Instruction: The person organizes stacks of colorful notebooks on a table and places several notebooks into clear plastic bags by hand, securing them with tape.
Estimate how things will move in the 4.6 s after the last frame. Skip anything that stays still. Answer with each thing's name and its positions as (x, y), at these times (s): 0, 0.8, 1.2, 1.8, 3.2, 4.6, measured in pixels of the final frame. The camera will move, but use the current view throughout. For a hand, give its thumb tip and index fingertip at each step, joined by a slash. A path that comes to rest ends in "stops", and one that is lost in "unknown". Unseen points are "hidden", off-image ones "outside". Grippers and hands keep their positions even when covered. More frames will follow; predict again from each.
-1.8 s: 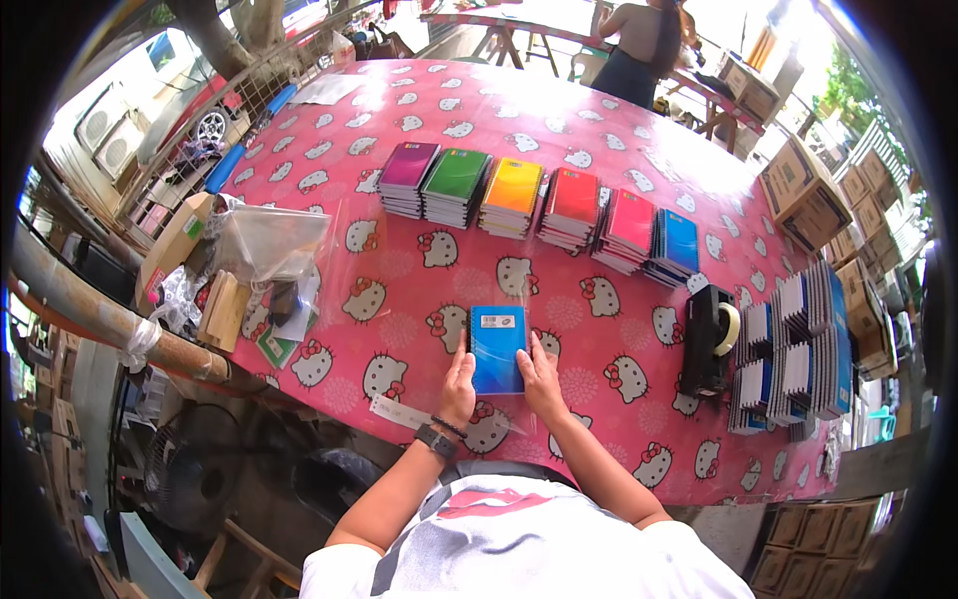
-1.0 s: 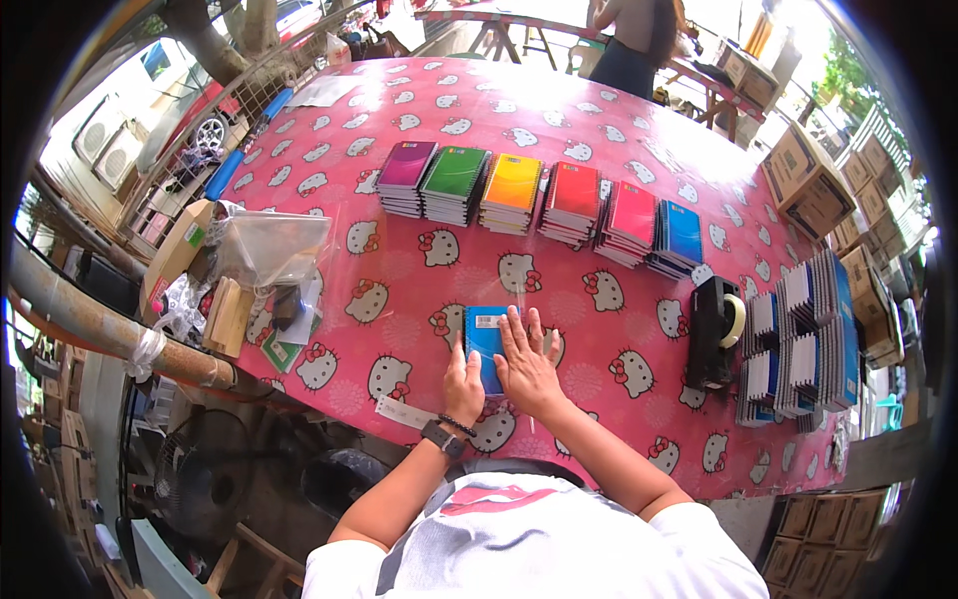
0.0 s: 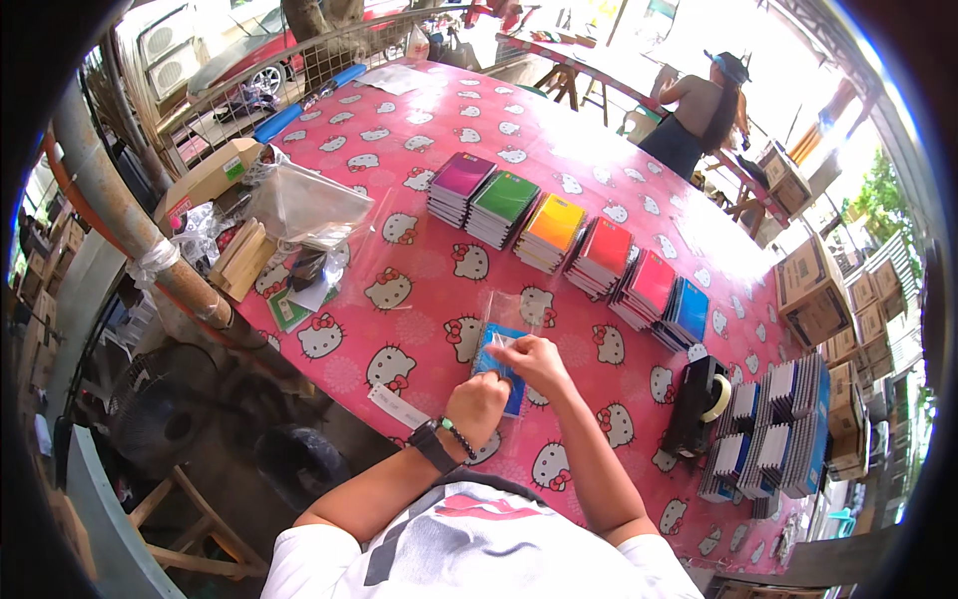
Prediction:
notebook bundle with clear plastic wrap: (500, 370) (503, 372) (502, 375) (494, 368) (502, 369) (534, 393)
left hand: (497, 393)/(501, 382) (481, 379)/(492, 337) (493, 387)/(507, 347) (491, 388)/(505, 344) (500, 364)/(511, 323) (498, 423)/(495, 359)
right hand: (497, 356)/(508, 361) (508, 407)/(524, 345) (484, 404)/(508, 338) (682, 429)/(691, 425) (522, 391)/(545, 395) (561, 436)/(591, 395)

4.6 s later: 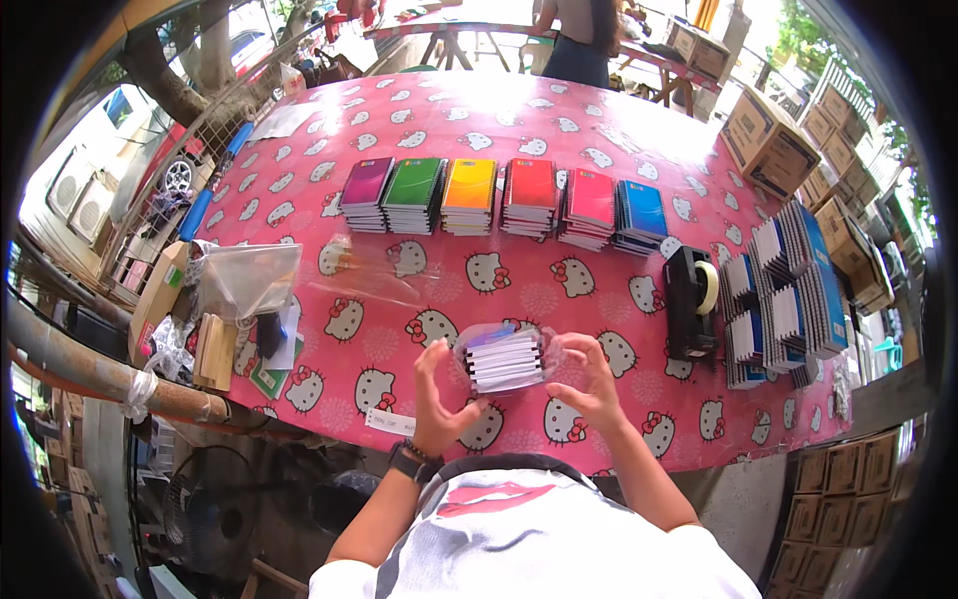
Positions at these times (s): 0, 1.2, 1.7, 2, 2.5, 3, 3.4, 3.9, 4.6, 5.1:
left hand: (484, 403)/(449, 346) (489, 429)/(510, 380) (487, 425)/(509, 380) (482, 423)/(503, 378) (486, 426)/(506, 381) (486, 429)/(512, 377) (489, 407)/(490, 365) (501, 402)/(498, 342) (496, 371)/(487, 337) (507, 422)/(510, 372)
right hand: (548, 391)/(561, 338) (523, 344)/(510, 342) (714, 329)/(715, 332) (710, 323)/(710, 325) (661, 353)/(661, 353) (508, 363)/(535, 337) (529, 404)/(528, 382) (512, 380)/(509, 363) (497, 363)/(507, 350) (695, 327)/(702, 317)

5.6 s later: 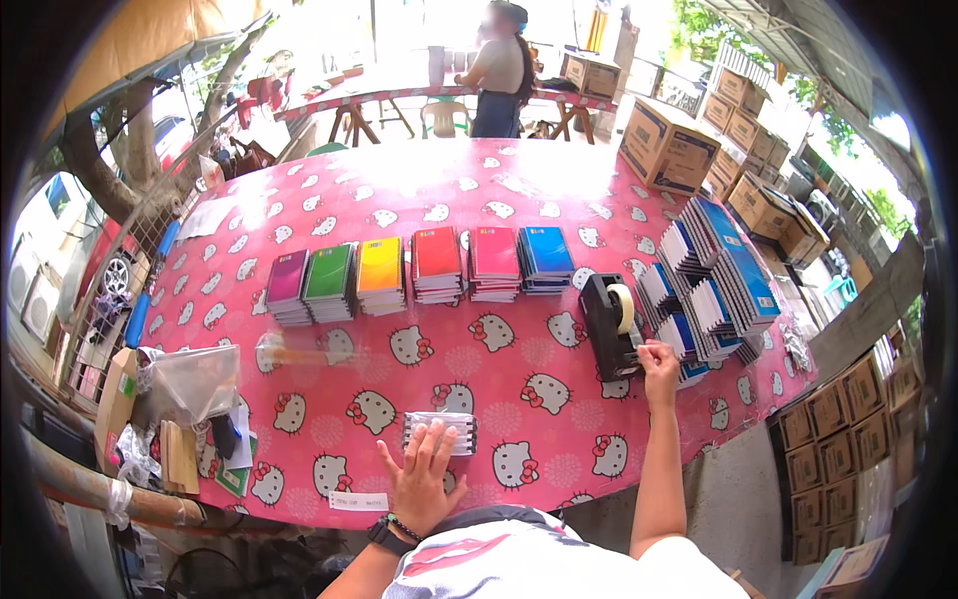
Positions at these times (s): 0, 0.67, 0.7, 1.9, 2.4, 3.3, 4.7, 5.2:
notebook bundle with clear plastic wrap: (440, 433) (446, 434) (446, 433) (462, 416) (426, 427) stops
right hand: (641, 348)/(645, 352) (442, 437)/(451, 407) (445, 435)/(453, 399) (476, 450)/(470, 415) (476, 432)/(469, 384) (481, 469)/(434, 456) (540, 388)/(538, 396) (448, 420)/(479, 397)

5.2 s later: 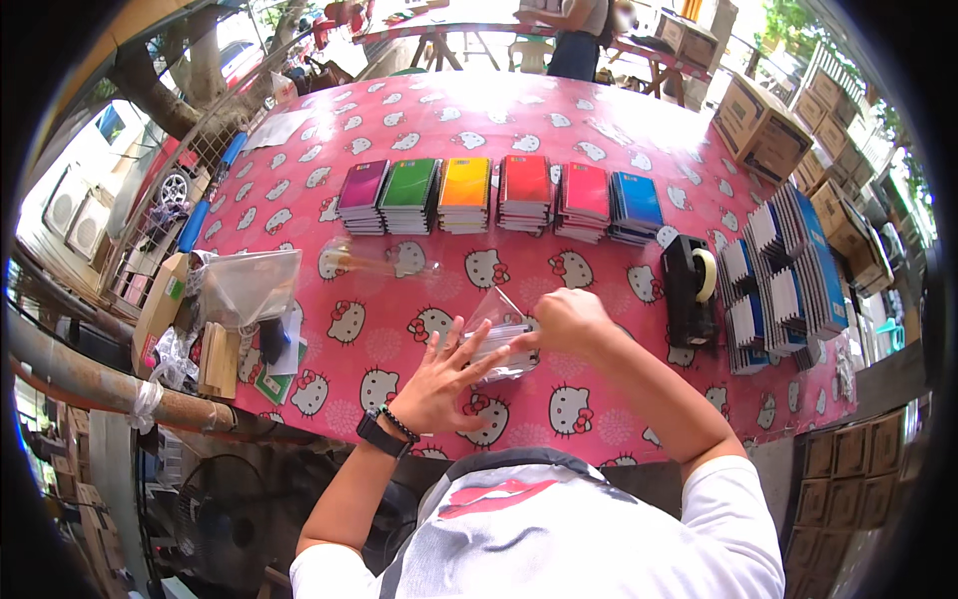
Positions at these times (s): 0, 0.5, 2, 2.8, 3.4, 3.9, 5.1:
left hand: (480, 415)/(504, 356) (504, 380)/(503, 366) (489, 335)/(493, 310) (492, 356)/(488, 338) (518, 406)/(510, 354) (514, 406)/(510, 351) (512, 400)/(525, 339)
right hand: (515, 350)/(550, 332) (521, 346)/(520, 334) (507, 343)/(505, 326) (503, 363)/(509, 352) (542, 322)/(540, 311) (708, 309)/(706, 314) (503, 341)/(512, 327)

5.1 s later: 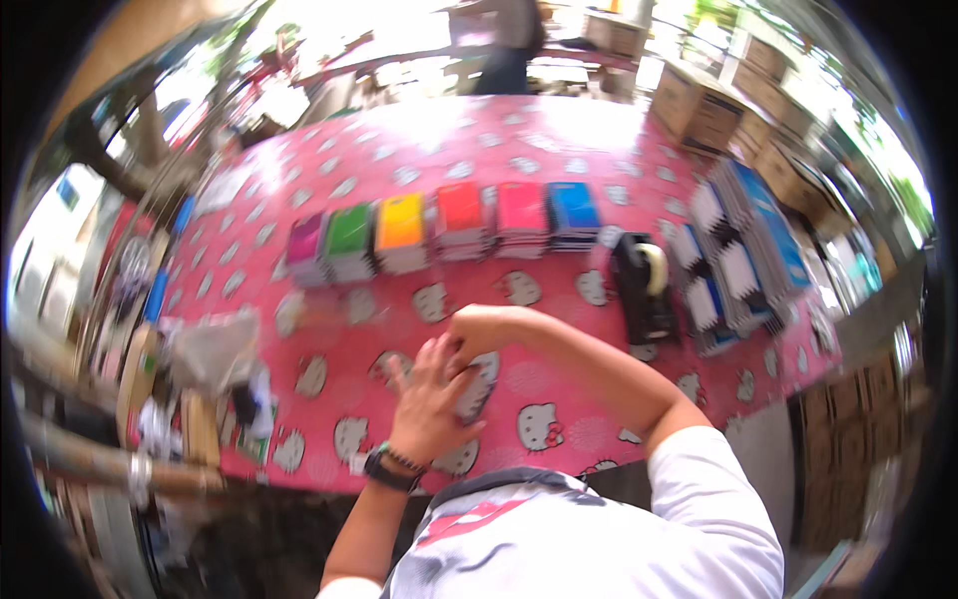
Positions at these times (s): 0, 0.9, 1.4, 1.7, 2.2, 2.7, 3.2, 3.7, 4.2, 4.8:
notebook bundle with clear plastic wrap: (461, 385) (664, 406) (782, 310) (759, 314) (743, 310) (759, 306) (750, 302) (756, 301) hidden hidden
left hand: (477, 427)/(477, 368) (600, 432)/(609, 385) (586, 473)/(624, 469) (579, 478)/(615, 472) (581, 473)/(612, 469) (576, 479)/(612, 474) (576, 480)/(610, 475) (577, 480)/(613, 470) (589, 474)/(624, 465) (408, 345)/(412, 334)
right hand: (458, 372)/(466, 356) (688, 417)/(697, 405) (801, 308)/(816, 314) (759, 320)/(785, 312) (759, 309)/(764, 328) (772, 309)/(797, 326) (769, 301)/(772, 303) (739, 312)/(772, 317) (746, 357)/(748, 351) (546, 378)/(542, 371)

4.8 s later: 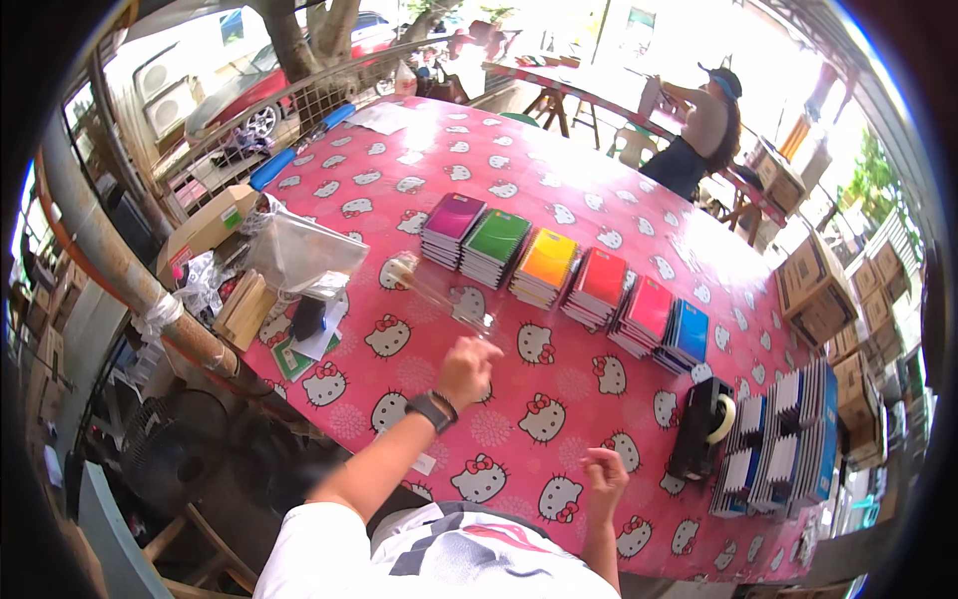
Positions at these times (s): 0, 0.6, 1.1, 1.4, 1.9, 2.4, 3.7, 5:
clear plastic sheet: (446, 297) (490, 373) (502, 379) (494, 381) (483, 398) (502, 384) stops
purple notebook: (452, 217) (452, 217) (452, 217) (452, 217) (452, 217) (452, 217) (459, 210) (499, 395)
left hand: (492, 364)/(501, 357) (488, 397)/(487, 397) (486, 407)/(486, 395) (463, 400)/(471, 390) (449, 386)/(446, 387) (429, 387)/(417, 366) (470, 372)/(466, 354) (485, 398)/(486, 390)
right hand: (590, 461)/(591, 454) (538, 381)/(535, 377) (483, 442)/(488, 429) (479, 431)/(484, 405) (543, 405)/(546, 407) (513, 420)/(510, 392) (443, 215)/(432, 203) (485, 233)/(478, 222)

